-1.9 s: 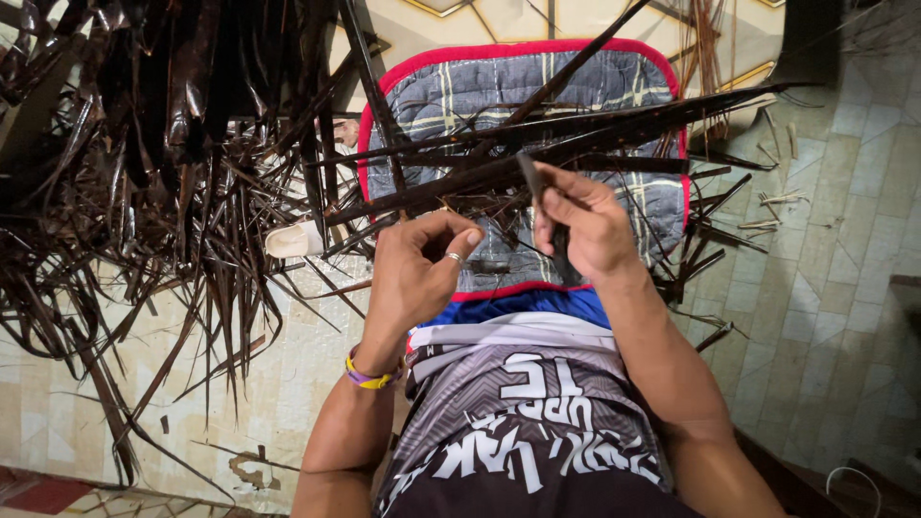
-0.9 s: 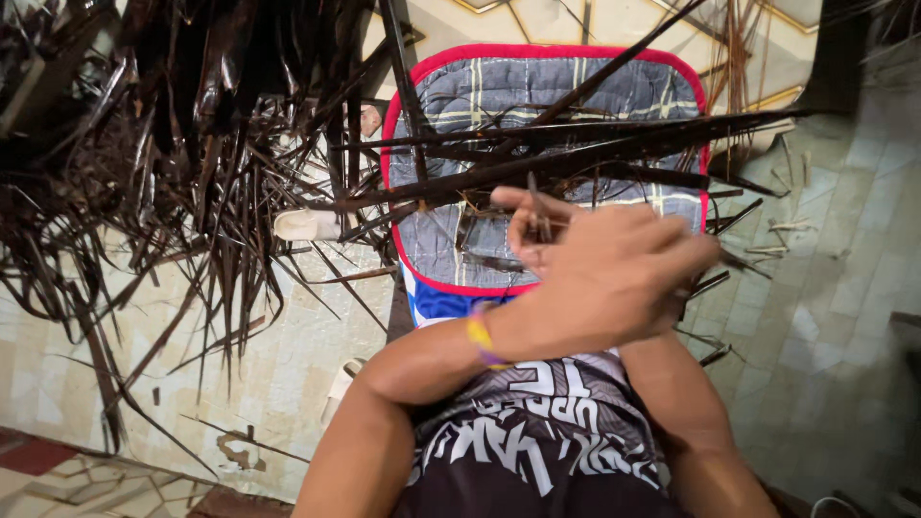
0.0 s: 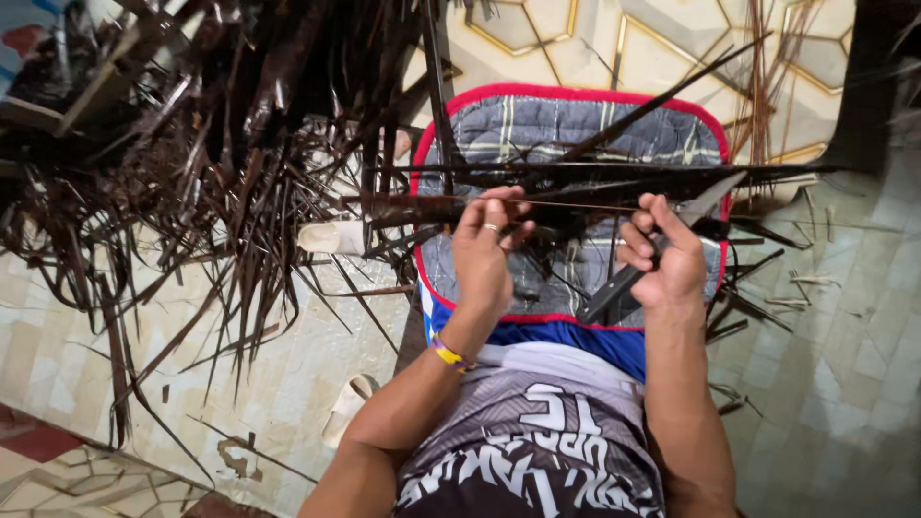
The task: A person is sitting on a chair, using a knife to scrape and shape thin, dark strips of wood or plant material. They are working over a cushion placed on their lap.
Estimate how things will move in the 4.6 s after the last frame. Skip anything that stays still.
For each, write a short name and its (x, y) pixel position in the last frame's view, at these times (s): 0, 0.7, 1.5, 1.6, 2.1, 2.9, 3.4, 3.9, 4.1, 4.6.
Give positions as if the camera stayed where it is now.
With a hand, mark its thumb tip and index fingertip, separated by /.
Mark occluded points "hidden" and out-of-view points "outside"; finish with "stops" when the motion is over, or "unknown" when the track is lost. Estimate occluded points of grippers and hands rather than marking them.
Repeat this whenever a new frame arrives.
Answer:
black-handled knife: (662, 248) (616, 266) (589, 244) (585, 244) (575, 250) (598, 240) (620, 231) (568, 261) (576, 255) (663, 232)
thin light-brown leaf rib: (576, 206) (626, 217) (632, 199) (626, 200) (613, 194) (589, 206) (589, 156) (589, 201) (584, 212) (586, 245)
left hand: (495, 201)/(506, 194) (538, 236)/(599, 203) (557, 224)/(570, 223) (553, 231)/(566, 226) (534, 235)/(549, 229) (524, 256)/(540, 246) (479, 245)/(496, 238) (529, 250)/(546, 252) (535, 253)/(550, 253) (492, 272)/(507, 269)
right hand: (663, 198)/(642, 195) (624, 210)/(615, 204) (592, 235)/(586, 215) (582, 230)/(578, 200) (571, 233)/(565, 205) (595, 222)/(590, 215) (628, 198)/(633, 178) (565, 247)/(559, 212) (578, 244)/(573, 210) (680, 199)/(683, 167)

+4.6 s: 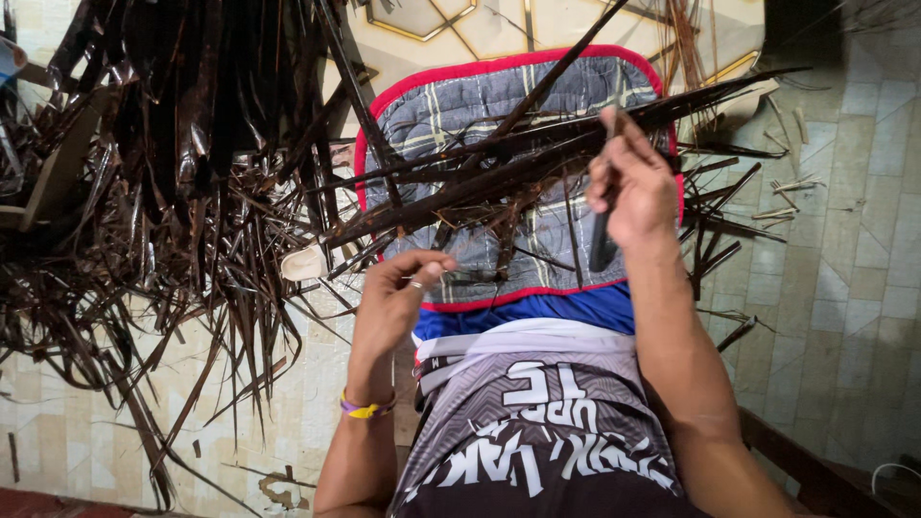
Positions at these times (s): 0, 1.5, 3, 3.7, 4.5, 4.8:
black-handled knife: (607, 180) (568, 212) (508, 254) (544, 244) (542, 247) (565, 228)
thin light-brown leaf rib: (530, 213) (527, 202) (525, 190) (540, 181) (537, 185) (520, 198)
left hand: (440, 263)/(454, 256) (468, 258)/(484, 260) (479, 237)/(491, 248) (469, 238)/(477, 235) (463, 245)/(473, 242) (450, 250)/(460, 248)
right hand: (615, 143)/(612, 109) (564, 190)/(553, 158) (494, 241)/(475, 220) (531, 211)/(510, 193) (533, 222)/(500, 203) (565, 197)/(530, 174)

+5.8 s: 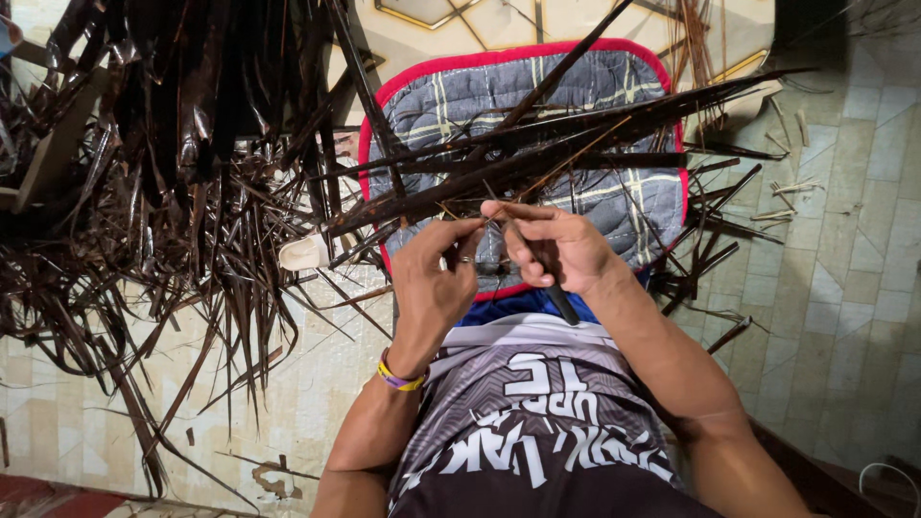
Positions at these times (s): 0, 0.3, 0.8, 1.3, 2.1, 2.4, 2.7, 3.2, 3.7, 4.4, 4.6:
black-handled knife: (528, 252) (547, 236) (583, 207) (519, 259) (564, 234) (534, 249) (566, 227) (594, 204) (595, 208) (666, 201) (670, 191)
thin light-brown leaf rib: (554, 173) (542, 178) (511, 199) (535, 171) (523, 184) (547, 177) (532, 194) (502, 205) (496, 203) (679, 114) (691, 80)
left hand: (478, 229)/(485, 225) (468, 236)/(476, 231) (443, 250)/(450, 242) (470, 230)/(480, 231) (464, 239)/(473, 249) (474, 238)/(480, 255) (464, 245)/(467, 263) (409, 256)/(414, 252) (424, 215)/(427, 215) (506, 204)/(492, 179) (457, 208)/(439, 186)
right hand: (524, 229)/(493, 205) (546, 211)/(511, 188) (586, 169)/(558, 145) (508, 243)/(475, 214) (562, 192)/(529, 162) (525, 227)/(499, 205) (560, 197)/(532, 175) (600, 156)/(562, 155) (554, 188)/(553, 188) (691, 137)/(685, 142) (702, 131)/(697, 137)

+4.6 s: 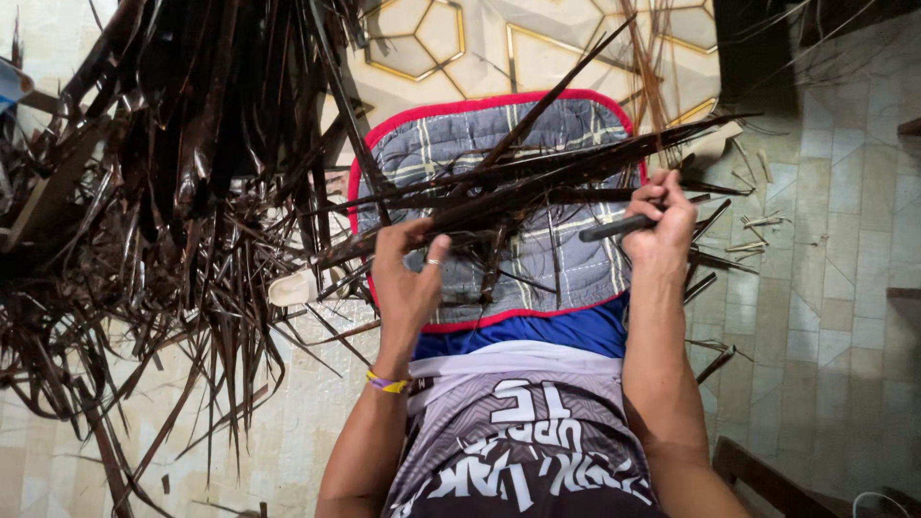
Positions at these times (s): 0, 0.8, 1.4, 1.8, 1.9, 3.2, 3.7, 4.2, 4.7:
black-handled knife: (645, 222) (640, 221) (571, 238) (564, 245) (564, 245) (567, 227) (574, 213) (578, 184) (560, 241)
long dark palm leaf: (350, 127) (350, 127) (350, 127) (333, 112) (325, 103) (582, 133) (514, 100) (601, 3) outside
bunch of dark leaf strips: (525, 183) (503, 192) (521, 205) (513, 208) stops
left hand: (444, 238)/(427, 218) (438, 236)/(423, 218) (505, 245)/(488, 199) (373, 192)/(358, 175) (363, 182)/(354, 166) (761, 239)/(781, 230) (640, 268)/(640, 265) (605, 255)/(614, 222) (484, 192)/(494, 198)
right hand: (670, 167)/(666, 172) (644, 166)/(632, 172) (554, 202)/(538, 207) (547, 202)/(530, 214) (549, 200)/(532, 214) (567, 195)/(537, 211) (592, 175)/(541, 197) (595, 180)/(544, 197) (562, 189)/(522, 202)

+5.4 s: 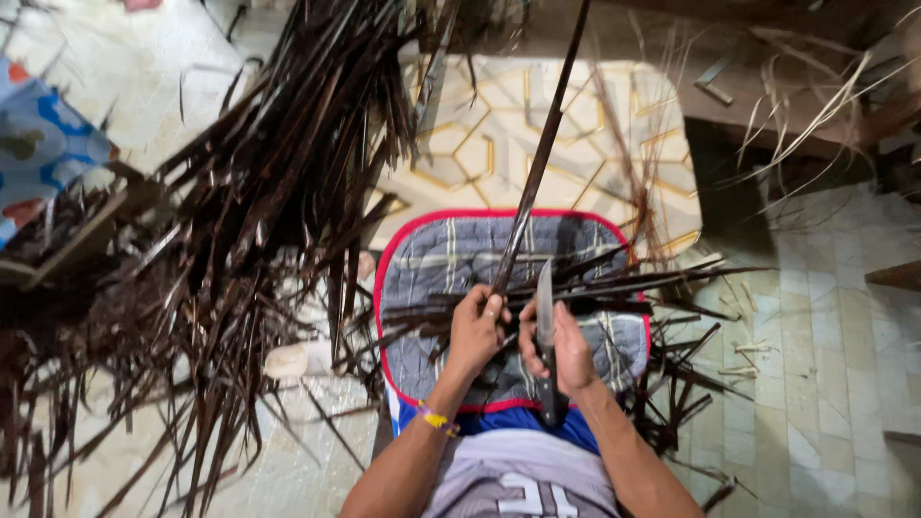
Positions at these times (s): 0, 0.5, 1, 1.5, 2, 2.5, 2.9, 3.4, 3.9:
black-handled knife: (547, 342) (533, 338) (512, 326) (506, 325) (499, 337) (509, 323) (519, 317) (514, 316) (539, 310)
long dark palm leaf: (545, 144) (555, 219) (572, 229) (562, 222) (575, 236) (558, 235) (556, 247) (584, 226) (573, 259)
left hand: (497, 295)/(507, 302) (484, 315)/(495, 316) (494, 315)/(498, 328) (491, 317)/(493, 330) (473, 326)/(491, 310) (470, 336)/(483, 318) (456, 346)/(470, 326) (480, 313)/(489, 311) (442, 341)/(450, 337)
right hand: (563, 302)/(521, 313) (530, 312)/(504, 331) (515, 321)/(516, 357) (514, 324)/(497, 341) (494, 343)/(489, 300) (505, 334)/(506, 301) (513, 324)/(514, 295) (509, 327)/(514, 306) (531, 313)/(535, 295)

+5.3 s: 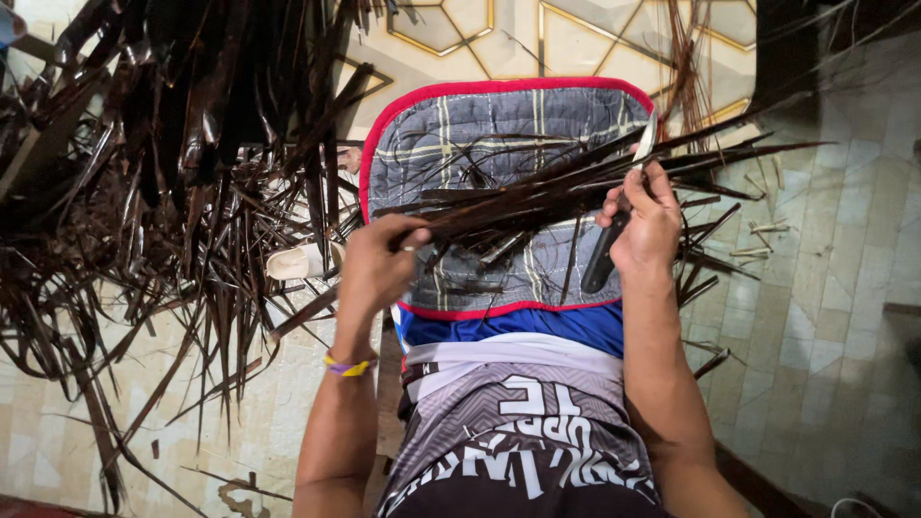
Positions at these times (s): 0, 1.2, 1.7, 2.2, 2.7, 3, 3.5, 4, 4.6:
black-handled knife: (622, 204) (566, 229) (555, 235) (596, 205) (564, 243) (531, 252) (529, 265) (524, 265) (526, 258)
long dark palm leaf: (576, 176) (549, 141) (574, 152) (548, 168) (588, 158) (634, 118) (653, 143) (617, 117) (620, 120)
left hand: (426, 234)/(432, 226) (456, 196)/(460, 188) (500, 215)/(508, 197) (437, 239)/(446, 215) (468, 225)/(473, 217) (494, 232)/(509, 234) (500, 235)/(498, 254) (487, 239)/(488, 251) (493, 226)/(506, 243)
right hand: (630, 169)/(635, 158) (560, 208)/(546, 197) (552, 218)/(546, 165) (608, 174)/(595, 162) (555, 210)/(554, 190) (526, 229)/(511, 201) (519, 241)/(505, 218) (510, 250)/(491, 221) (516, 238)/(501, 209)

